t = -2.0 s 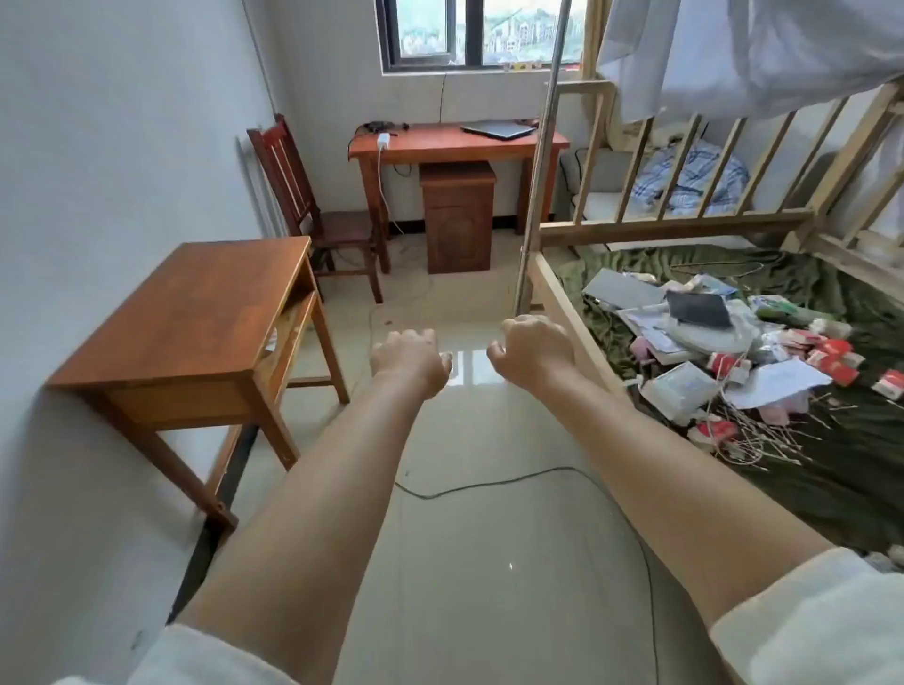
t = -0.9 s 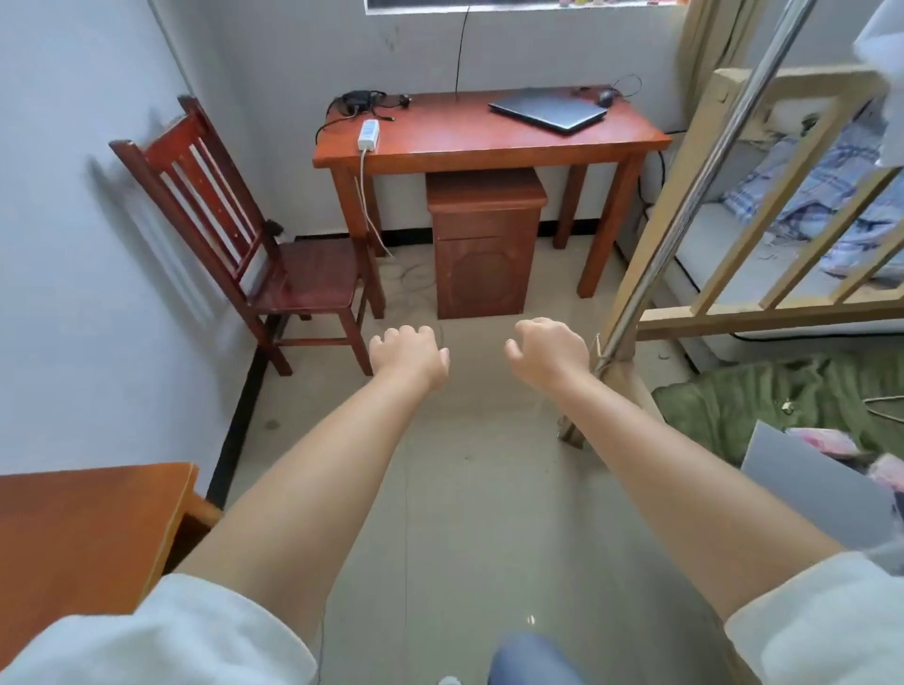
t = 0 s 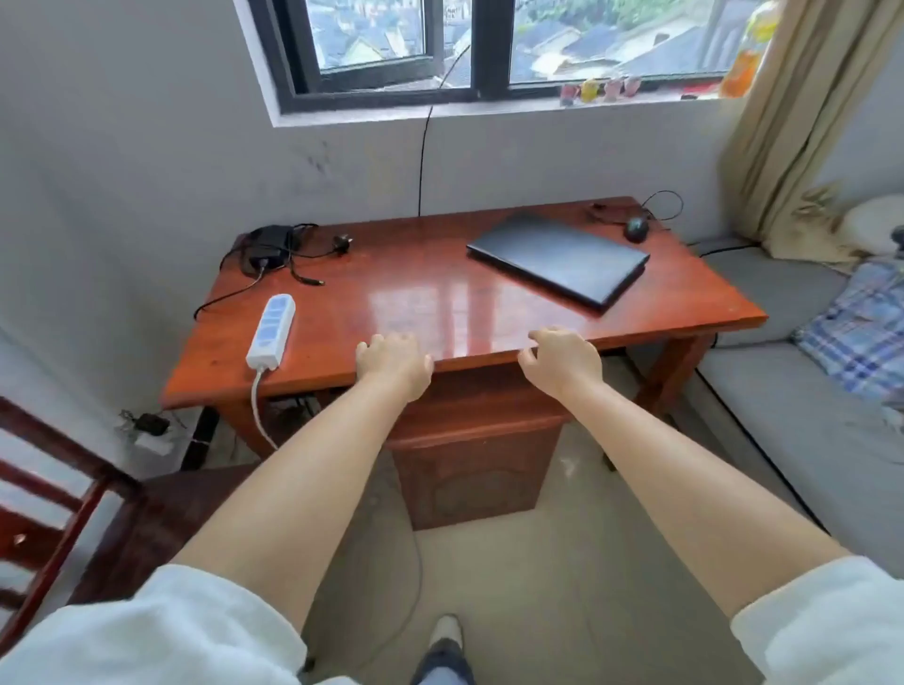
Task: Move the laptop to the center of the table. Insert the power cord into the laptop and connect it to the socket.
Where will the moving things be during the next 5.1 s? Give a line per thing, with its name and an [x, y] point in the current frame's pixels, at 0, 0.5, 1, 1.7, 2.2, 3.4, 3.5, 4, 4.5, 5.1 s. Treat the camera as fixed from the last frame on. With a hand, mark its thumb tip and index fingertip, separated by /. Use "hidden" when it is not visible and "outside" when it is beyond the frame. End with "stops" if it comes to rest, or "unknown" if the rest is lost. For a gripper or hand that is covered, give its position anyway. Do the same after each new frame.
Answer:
black Dell laptop: [558, 258] [558, 258] [552, 255] [517, 264] [466, 278] stops
black power cord with three-pin plug: [340, 244] [340, 244] [340, 244] [340, 244] [340, 244] [340, 244] [340, 244] [340, 244] [340, 244] [330, 296]
left hand: [426, 350]/[403, 346] [487, 261]/[471, 261] [505, 244]/[484, 238] [471, 258]/[441, 255] [422, 290]/[383, 295] [418, 292]/[378, 292] [415, 294]/[383, 289] [316, 302]/[299, 295] [283, 267]/[284, 261] [279, 268]/[283, 263]
right hand: [529, 343]/[535, 343] [594, 267]/[601, 272] [592, 276]/[619, 279] [562, 270]/[582, 274] [515, 270]/[524, 268] [508, 275]/[522, 271] [483, 285]/[492, 276] [369, 282]/[371, 275] [340, 261]/[338, 247] [323, 301]/[327, 296]

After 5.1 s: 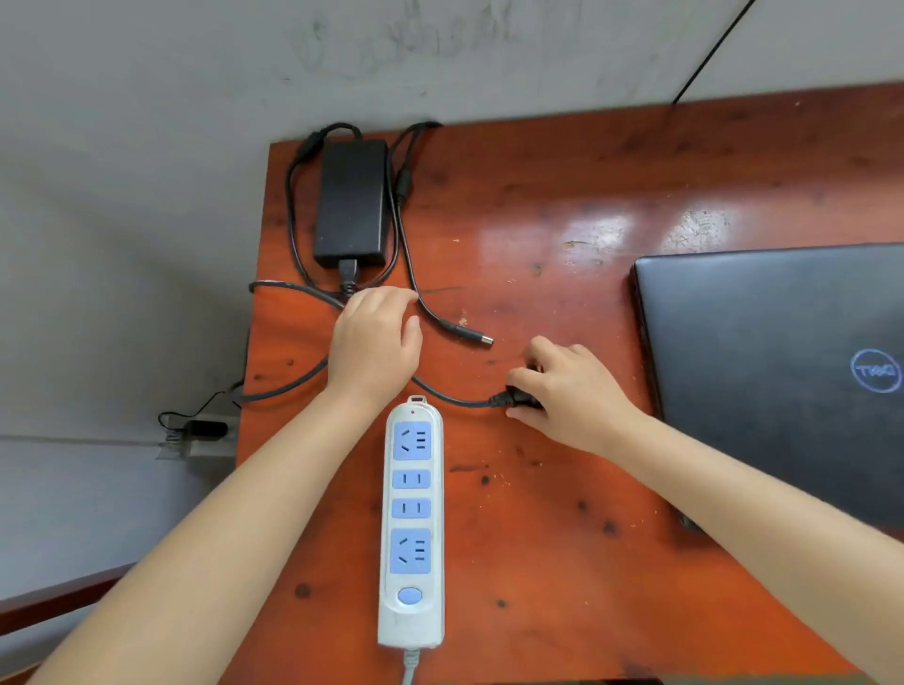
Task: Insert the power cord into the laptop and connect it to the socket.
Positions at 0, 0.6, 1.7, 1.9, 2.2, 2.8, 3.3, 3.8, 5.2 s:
black charger cord with barrel connector: [468, 333] [542, 297] [606, 294] [612, 287] [618, 287] [620, 288] [612, 286] stops
black power cord with three-pin plug: [525, 397] [529, 401] [529, 401] [529, 401] [529, 401] [529, 401] [529, 401] [519, 406] [387, 450]
left hand: [405, 316]/[407, 291] [520, 295]/[518, 282] [590, 286]/[592, 274] [584, 295]/[588, 285] [577, 310]/[585, 299] [583, 299]/[574, 302] [486, 352]/[482, 342] [321, 457]/[319, 422] [381, 400]/[364, 402]
right hand: [511, 408]/[511, 378] [699, 316]/[719, 278] [704, 314]/[720, 277] [705, 313]/[721, 276] [702, 314]/[718, 278] [708, 311]/[719, 283] [686, 329]/[701, 298] [523, 424]/[509, 383] [519, 417]/[538, 378]

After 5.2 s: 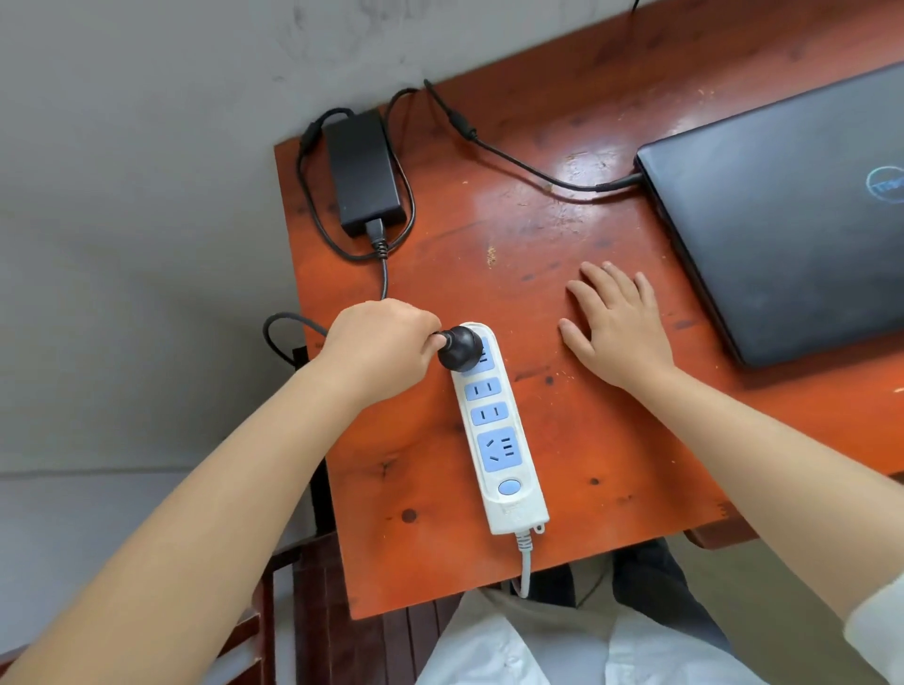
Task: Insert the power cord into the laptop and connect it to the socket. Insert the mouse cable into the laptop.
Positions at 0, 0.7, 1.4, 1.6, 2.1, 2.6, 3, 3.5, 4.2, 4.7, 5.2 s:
black power cord with three-pin plug: [459, 349] [465, 348] [470, 348] [471, 349] [479, 353] [481, 355] [477, 354] stops
left hand: [440, 316]/[423, 328] [441, 338]/[428, 338] [436, 335]/[431, 331] [434, 338]/[430, 332] [447, 338]/[449, 339] [450, 343]/[455, 346] [562, 279]/[542, 267] outside outside outside outside
right hand: [564, 321]/[572, 284] [562, 323]/[570, 283] [563, 324]/[574, 288] [562, 325]/[573, 289] [565, 325]/[574, 292] [563, 322]/[571, 284] [695, 258]/[686, 215] outside outside outside outside

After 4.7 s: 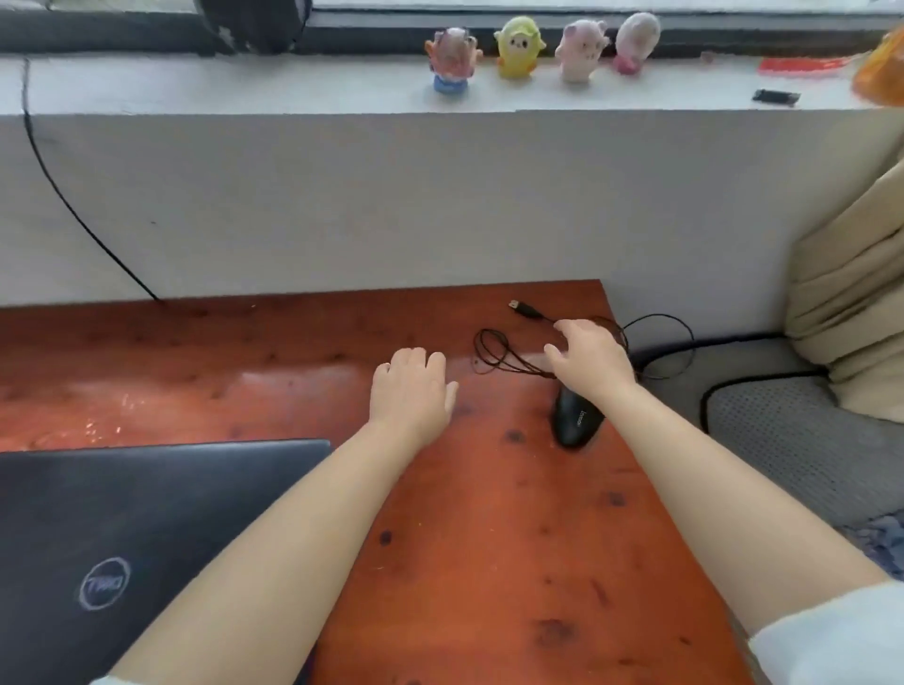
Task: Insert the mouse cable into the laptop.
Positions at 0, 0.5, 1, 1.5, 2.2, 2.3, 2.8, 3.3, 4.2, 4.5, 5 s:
black wired mouse: [575, 417] [575, 417] [534, 397] [519, 418] [519, 418] [519, 418] [519, 418] [519, 418] [506, 408] [464, 573] [404, 631]
mouse cable with USB plug: [524, 309] [517, 306] [396, 390] [349, 486] [342, 494] stops
left hand: [451, 377]/[429, 369] [452, 407]/[436, 381] [347, 464]/[332, 432] [244, 542]/[214, 500] [244, 546]/[217, 505] [246, 546]/[218, 506] [244, 542]/[215, 503] [244, 547]/[218, 511] [264, 563]/[247, 528] [306, 547]/[293, 500] outside
right hand: [549, 344]/[558, 326] [530, 307]/[534, 305] [416, 394]/[413, 385] [366, 479]/[368, 468] [361, 493]/[368, 489] [371, 514]/[378, 512] [372, 511]/[375, 509] [365, 509]/[371, 509] [489, 433]/[490, 392] [422, 553]/[444, 507] [359, 654]/[410, 615]

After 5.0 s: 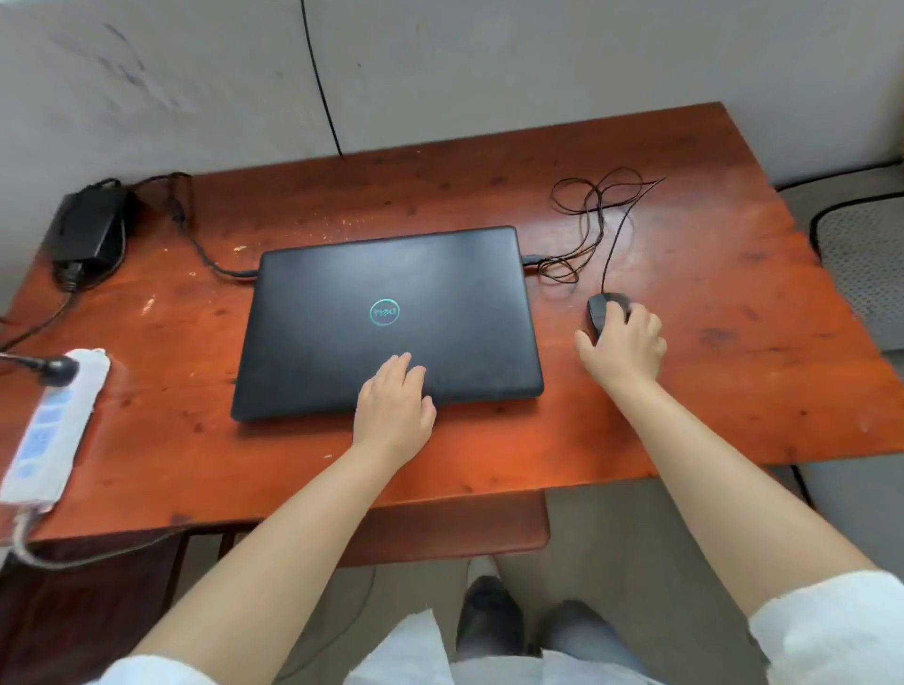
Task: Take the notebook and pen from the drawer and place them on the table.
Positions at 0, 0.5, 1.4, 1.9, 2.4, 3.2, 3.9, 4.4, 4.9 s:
wooden drawer with red-brown front: hidden hidden [398, 566] [409, 552] [414, 564] [411, 615] [414, 603] stops
gray ring-bound notebook: hidden hidden hidden hidden hidden [378, 673] [378, 673] [400, 617] [405, 626]
left hand: [423, 390]/[416, 360] [316, 591]/[321, 552] [316, 586]/[289, 567] [318, 557]/[277, 543] [325, 565]/[278, 554] [354, 635]/[343, 620] [374, 627]/[359, 612] [391, 592]/[360, 550] [393, 601]/[347, 542]
right hand: [582, 332]/[612, 314] [453, 575]/[448, 546] [476, 578]/[503, 557] [489, 547]/[524, 525] [510, 555]/[528, 537] [434, 625]/[456, 613] [427, 611]/[446, 606] [435, 610]/[442, 601] [437, 607]/[447, 592]

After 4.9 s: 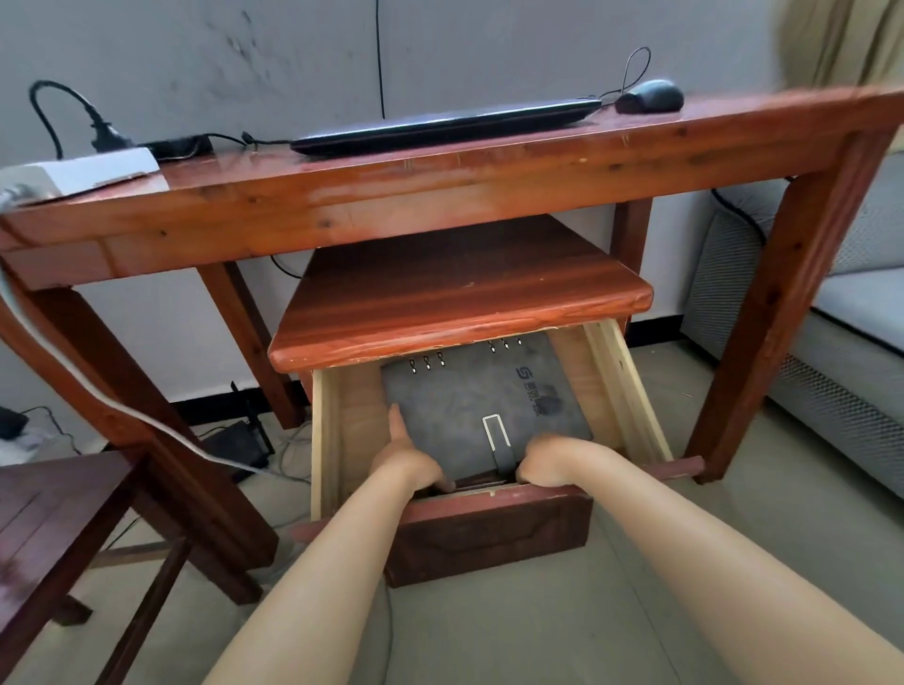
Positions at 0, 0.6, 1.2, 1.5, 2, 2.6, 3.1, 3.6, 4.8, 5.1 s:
gray ring-bound notebook: [484, 411] [476, 403] [483, 393] [492, 388] [415, 238] outside outside [172, 91] [171, 163] [171, 163]
white and black pen: [487, 484] [489, 483] [496, 464] [552, 403] [541, 329] [392, 77] [337, 86] [396, 129] [279, 193] [279, 193]
left hand: [450, 489]/[383, 400] [433, 471]/[385, 381] [398, 438]/[414, 392] [434, 453]/[414, 439] [390, 313]/[380, 307] outside outside [226, 189]/[247, 147] [229, 221]/[251, 226] [393, 512]/[400, 542]
right hand: [520, 463]/[529, 467] [517, 476]/[526, 484] [536, 465]/[552, 468] [571, 419]/[581, 419] [559, 323]/[587, 342] [378, 6]/[369, 54] [342, 36]/[337, 67] [403, 99]/[398, 117] [458, 274]/[455, 291] [579, 497]/[544, 471]

